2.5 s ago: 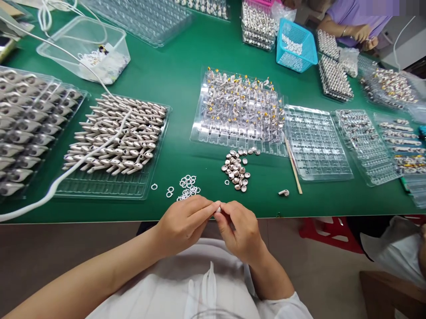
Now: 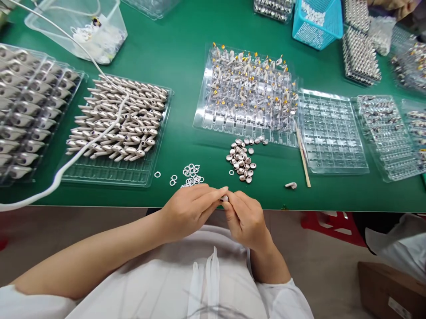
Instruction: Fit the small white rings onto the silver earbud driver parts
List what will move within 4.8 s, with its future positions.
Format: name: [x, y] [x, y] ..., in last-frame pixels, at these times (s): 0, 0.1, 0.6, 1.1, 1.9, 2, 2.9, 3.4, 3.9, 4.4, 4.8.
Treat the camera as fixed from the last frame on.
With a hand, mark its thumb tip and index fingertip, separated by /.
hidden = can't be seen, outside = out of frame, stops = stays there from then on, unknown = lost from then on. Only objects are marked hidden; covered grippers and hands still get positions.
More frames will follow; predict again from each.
small silver earbud assembly: [224, 198] [225, 201] [226, 203] [223, 203] [227, 204] [227, 205] [224, 208] [224, 207] [223, 206] [221, 205] [222, 203]
left hand: [216, 201]/[228, 194] [216, 202]/[228, 197] [214, 205]/[231, 201] [214, 203]/[230, 200] [219, 206]/[233, 203] [218, 207]/[232, 204] [217, 209]/[228, 209] [212, 212]/[226, 209] [210, 214]/[228, 207] [209, 211]/[227, 205] [212, 208]/[225, 206]
right hand: [227, 206]/[221, 196] [229, 208]/[222, 195] [229, 211]/[220, 197] [228, 210]/[219, 197] [231, 211]/[222, 199] [230, 213]/[223, 198] [228, 215]/[222, 198] [226, 216]/[219, 200] [225, 214]/[219, 201] [223, 212]/[216, 202] [223, 209]/[217, 203]

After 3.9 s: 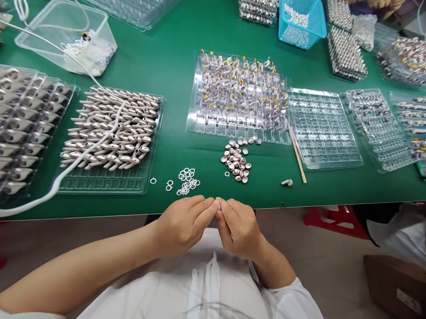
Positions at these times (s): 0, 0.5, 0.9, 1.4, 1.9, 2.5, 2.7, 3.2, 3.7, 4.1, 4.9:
small silver earbud assembly: [219, 207] [217, 206] [218, 204] [222, 201] [221, 200] stops
left hand: [206, 216]/[223, 208] [206, 213]/[222, 206] [208, 210]/[221, 207] [211, 206]/[224, 202] [215, 202]/[223, 201] [218, 203]/[220, 196] [221, 202]/[218, 197] [218, 201]/[217, 195] [218, 204]/[215, 197] stops
right hand: [221, 215]/[215, 203] [219, 213]/[213, 204] [219, 210]/[214, 205] [223, 209]/[217, 198] [225, 209]/[220, 190] [224, 206]/[222, 189] [224, 207]/[221, 190] [224, 206]/[222, 190] [220, 211]/[221, 203] [225, 205]/[221, 201] [225, 203]/[223, 201]

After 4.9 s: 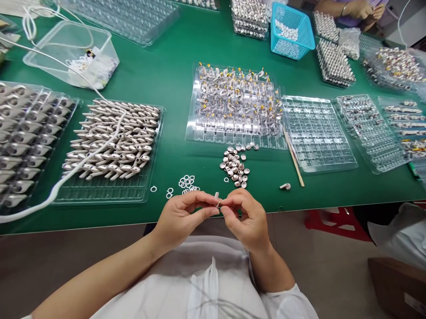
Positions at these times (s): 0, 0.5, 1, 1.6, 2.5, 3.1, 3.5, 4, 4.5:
left hand: [216, 211]/[215, 205] [215, 211]/[218, 207] [213, 214]/[219, 213] [217, 216]/[220, 209] [218, 210]/[216, 201] [214, 207]/[218, 206] [214, 206]/[219, 205] [213, 211]/[222, 209] [209, 213]/[220, 211]

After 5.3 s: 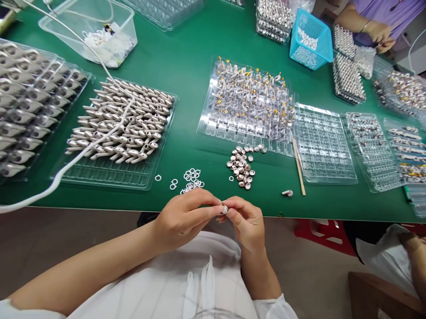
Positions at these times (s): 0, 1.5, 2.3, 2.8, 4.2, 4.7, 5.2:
right hand: [229, 212]/[225, 205] [225, 217]/[225, 208] stops

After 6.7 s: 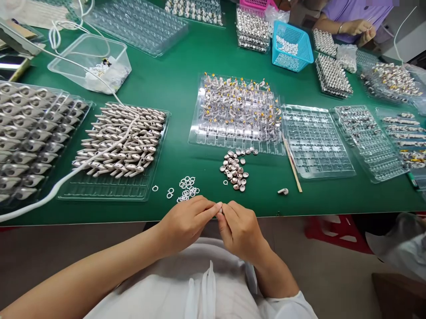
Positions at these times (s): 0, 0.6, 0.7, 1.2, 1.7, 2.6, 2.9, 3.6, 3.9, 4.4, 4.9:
left hand: [208, 214]/[224, 208] [207, 217]/[222, 209] [206, 219]/[221, 210] [207, 220]/[221, 209] [212, 207]/[221, 202] [208, 213]/[222, 209] [209, 218]/[223, 211] [201, 222]/[220, 213] [202, 220]/[217, 214] [205, 218]/[216, 214] [209, 213]/[221, 207]
right hand: [221, 215]/[219, 219] [220, 217]/[215, 218] [219, 217]/[215, 220] [218, 217]/[213, 221] [221, 212]/[216, 200] [222, 217]/[215, 201] [222, 220]/[214, 207] [218, 221]/[211, 217] [217, 220]/[210, 213] [216, 217]/[210, 209] [222, 217]/[218, 198]

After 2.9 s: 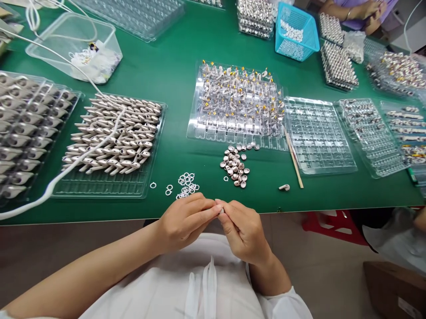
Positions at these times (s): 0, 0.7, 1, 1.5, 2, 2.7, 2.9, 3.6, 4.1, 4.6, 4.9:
left hand: [210, 216]/[225, 210] [202, 220]/[221, 211] [202, 218]/[218, 212] [206, 216]/[217, 211] [209, 211]/[222, 205] [212, 210]/[219, 208] [214, 210]/[216, 209] [217, 211]/[218, 211] [214, 213]/[218, 211] stops
right hand: [224, 218]/[215, 205] [219, 219]/[211, 214] [217, 217]/[210, 210] [216, 215]/[211, 206] [223, 215]/[219, 196] [223, 215]/[218, 197] [223, 216]/[217, 198] [223, 217]/[218, 199] [223, 218]/[215, 201] [222, 222]/[220, 202] [223, 220]/[218, 200]

